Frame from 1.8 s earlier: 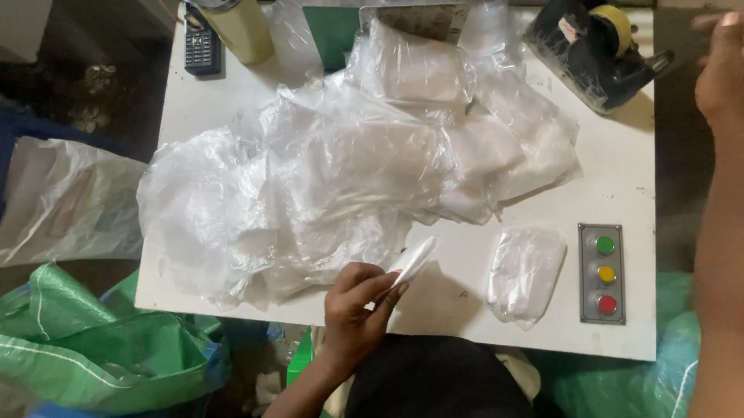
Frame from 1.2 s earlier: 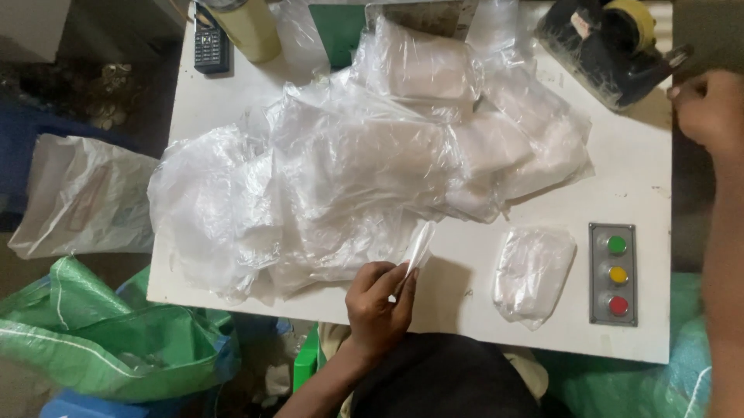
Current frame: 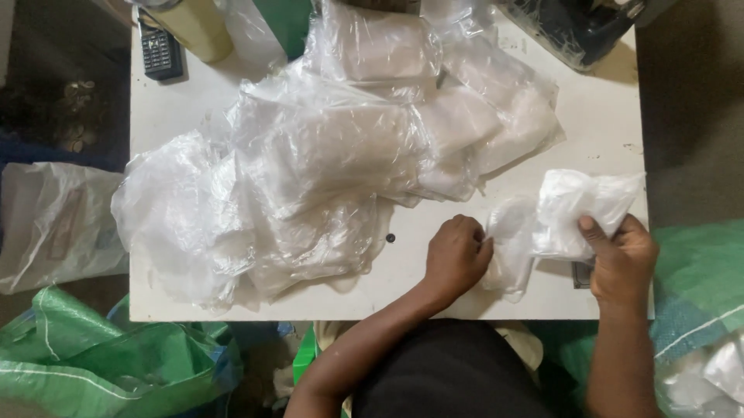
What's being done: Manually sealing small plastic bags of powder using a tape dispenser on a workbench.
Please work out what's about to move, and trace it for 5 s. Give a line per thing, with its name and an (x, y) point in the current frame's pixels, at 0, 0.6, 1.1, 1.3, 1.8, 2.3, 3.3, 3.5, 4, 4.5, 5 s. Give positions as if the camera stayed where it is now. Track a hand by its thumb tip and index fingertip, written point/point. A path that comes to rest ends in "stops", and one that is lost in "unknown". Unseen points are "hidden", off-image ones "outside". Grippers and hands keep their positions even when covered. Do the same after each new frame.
small clear bag of white powder: (581, 215) (498, 231) stops
small clear bag of white powder: (509, 244) (417, 258) (428, 271) (425, 277) (427, 288) (412, 300) (392, 241) (405, 235) (438, 275) (552, 189) (548, 190)
small clear bag of white powder: (458, 122) (458, 122) (458, 122) (458, 122) (458, 122) (458, 122) (458, 122) (458, 122) (458, 122) (452, 115) (440, 273)
left hand: (488, 242)/(478, 242) (378, 268)/(377, 242) (411, 243)/(400, 221) (407, 248)/(413, 249) (421, 263)/(411, 259) (415, 291)/(408, 288) (403, 259)/(402, 250) (424, 249)/(425, 256) (426, 252)/(429, 248) (434, 148)/(442, 142) (428, 255)/(406, 220)
right hand: (581, 218)/(599, 213) (394, 271)/(400, 226) (421, 232)/(418, 214) (430, 242)/(423, 239) (430, 256)/(441, 264) (457, 281)/(440, 279) (565, 113)/(560, 121) (474, 211)/(475, 227) (450, 275)/(448, 244) (530, 227)/(541, 207) (439, 274)/(445, 259)

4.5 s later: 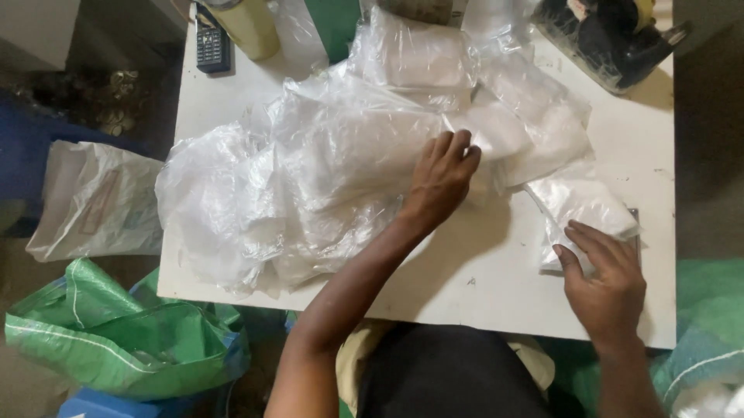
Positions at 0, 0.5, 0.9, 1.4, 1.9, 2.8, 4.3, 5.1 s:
small clear bag of white powder: (488, 131) (462, 284) (461, 281) (463, 300) (470, 313) (411, 250) (601, 181) (601, 181)
small clear bag of white powder: (551, 142) (551, 142) (551, 142) (551, 142) (551, 142) (551, 142) (525, 153) (454, 256)
left hand: (468, 162)/(477, 157) (454, 264)/(434, 229) (446, 268)/(438, 255) (451, 273)/(445, 258) (459, 294)/(453, 291) (409, 272)/(408, 266) (448, 270)/(454, 256) (443, 277)/(412, 239)
right hand: (557, 247)/(570, 228) (461, 286)/(468, 271) (459, 260)/(453, 241) (462, 278)/(477, 281) (487, 295)/(484, 296) (674, 69)/(676, 82) (522, 188)/(528, 154) (508, 274)/(514, 234)

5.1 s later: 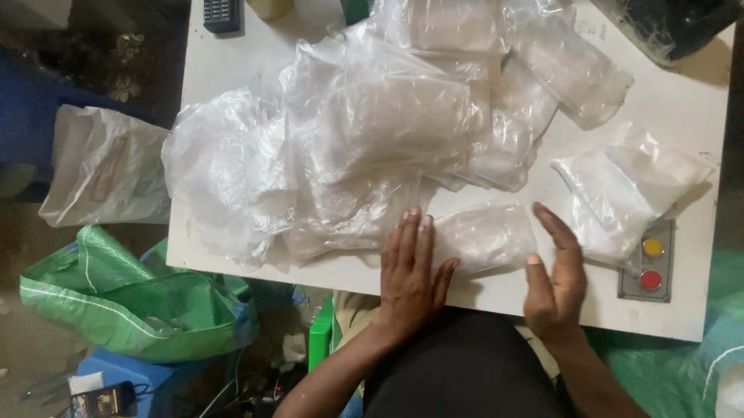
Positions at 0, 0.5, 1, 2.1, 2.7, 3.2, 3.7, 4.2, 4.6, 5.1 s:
small clear bag of white powder: (482, 238) (490, 214) (474, 245) (478, 278) (471, 277) (434, 241) (430, 230) (475, 255) (598, 161) (588, 149)
small clear bag of white powder: (355, 211) (355, 211) (355, 211) (355, 211) (355, 211) (355, 211) (355, 211) (355, 211) (360, 211) (387, 223)
left hand: (459, 257)/(428, 216) (458, 246)/(451, 210) (454, 261)/(457, 249) (474, 250)/(463, 248) (458, 274)/(447, 274) (429, 253)/(423, 249) (459, 246)/(458, 251) (473, 243)/(474, 243) (349, 246)/(361, 218) (349, 222)/(363, 210)
right hand: (529, 256)/(540, 215) (428, 265)/(440, 188) (479, 267)/(470, 261) (485, 250)/(497, 249) (612, 192)/(578, 192) outside (618, 123)/(609, 136) (486, 264)/(491, 215) (596, 194)/(616, 167) (474, 248)/(486, 199)

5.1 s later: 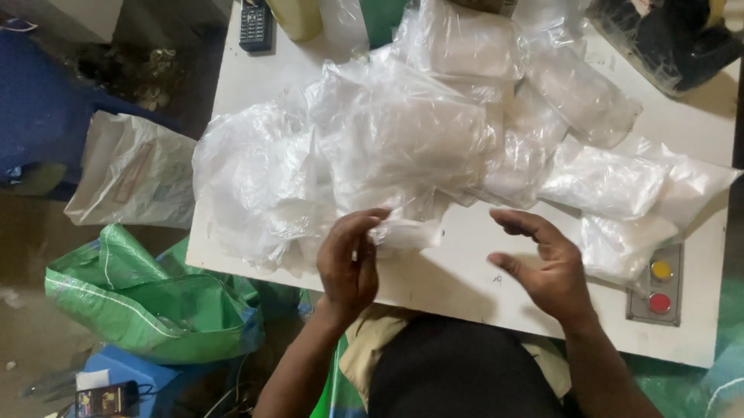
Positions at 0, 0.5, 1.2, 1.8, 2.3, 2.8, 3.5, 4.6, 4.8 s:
small clear bag of white powder: (405, 233) (482, 265) (484, 295) (453, 261) (437, 250) (452, 236) (538, 242) (589, 174) (589, 174)
small clear bag of white powder: (418, 142) (418, 142) (418, 142) (418, 142) (418, 142) (418, 142) (418, 142) (474, 268) (466, 286)
left hand: (370, 231)/(383, 219) (458, 237)/(457, 222) (473, 265)/(463, 263) (446, 273)/(440, 271) (435, 263)/(430, 263) (474, 259)/(472, 270) (463, 223)/(475, 219) (462, 246)/(461, 224) (466, 248)/(460, 245)
right hand: (486, 262)/(498, 216) (510, 264)/(513, 250) (483, 265)/(496, 268) outside/(739, 47) unknown

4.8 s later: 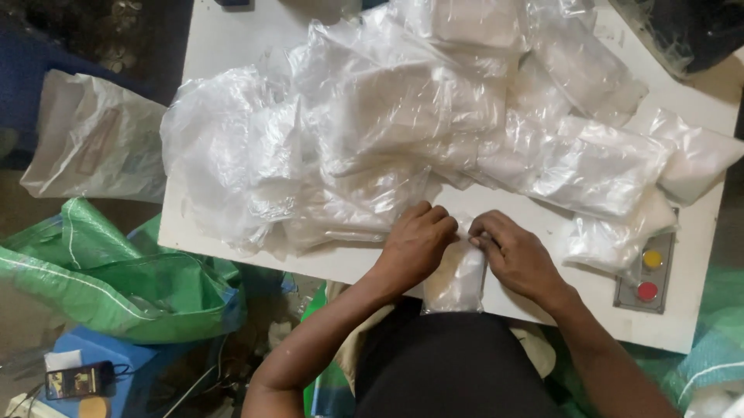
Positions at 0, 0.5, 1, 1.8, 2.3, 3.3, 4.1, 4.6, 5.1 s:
small clear bag of white powder: (610, 240) (610, 240) (610, 240) (610, 240) (610, 240) (610, 240) (610, 240) (610, 240) (586, 237)
small clear bag of white powder: hidden hidden hidden hidden hidden hidden (630, 202) (606, 192) (490, 240)
small clear bag of white powder: (599, 166) (599, 166) (599, 166) (599, 166) (599, 166) (607, 161) (493, 247) (479, 290) (459, 254)
small clear bag of white powder: (456, 273) (450, 278) (439, 273) (431, 226) (459, 226) (470, 292) (459, 267) (449, 306) (431, 271)
left hand: (456, 234)/(450, 230) (451, 246)/(439, 242) (427, 272)/(420, 271) (439, 247)/(433, 244) (478, 253)/(478, 272) (462, 277)/(473, 252) (462, 262)/(460, 213) (449, 307)/(462, 262) (432, 271)/(436, 233)
right hand: (475, 237)/(469, 235) (456, 247)/(464, 245) (604, 189)/(587, 181) outside/(743, 28) (627, 171)/(614, 180) (592, 184)/(614, 152) (545, 265)/(526, 237) (598, 211)/(634, 200) (489, 286)/(515, 221)

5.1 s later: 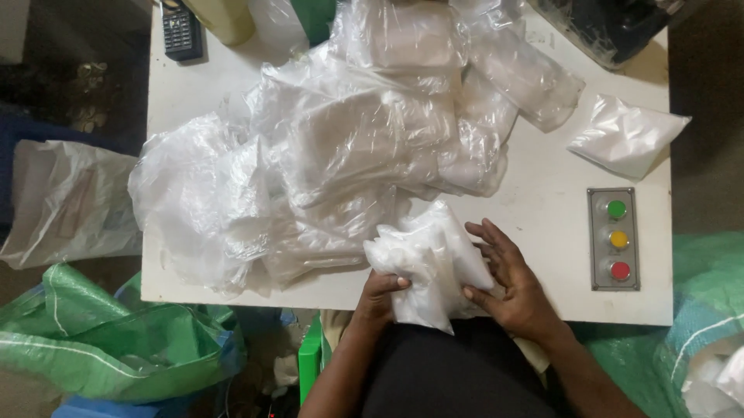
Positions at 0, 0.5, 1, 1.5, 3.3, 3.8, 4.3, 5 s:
small clear bag of white powder: (625, 137) (625, 137) (585, 162) (560, 177) hidden hidden hidden hidden
small clear bag of white powder: (430, 265) (403, 272) hidden hidden hidden hidden hidden hidden
small clear bag of white powder: (409, 284) (381, 290) (425, 292) (436, 304) hidden hidden hidden hidden
small clear bag of white powder: (349, 139) (349, 139) (349, 139) (349, 139) (362, 139) (445, 235) (468, 258) (462, 283)
left hand: (414, 284)/(414, 245) (387, 291)/(402, 250) (417, 305)/(430, 254) (428, 318)/(420, 242) (380, 181)/(376, 162) (467, 245)/(469, 244) (459, 258)/(434, 222) (453, 255)/(447, 242)
right hand: (466, 290)/(479, 224) (531, 239)/(541, 212) unknown

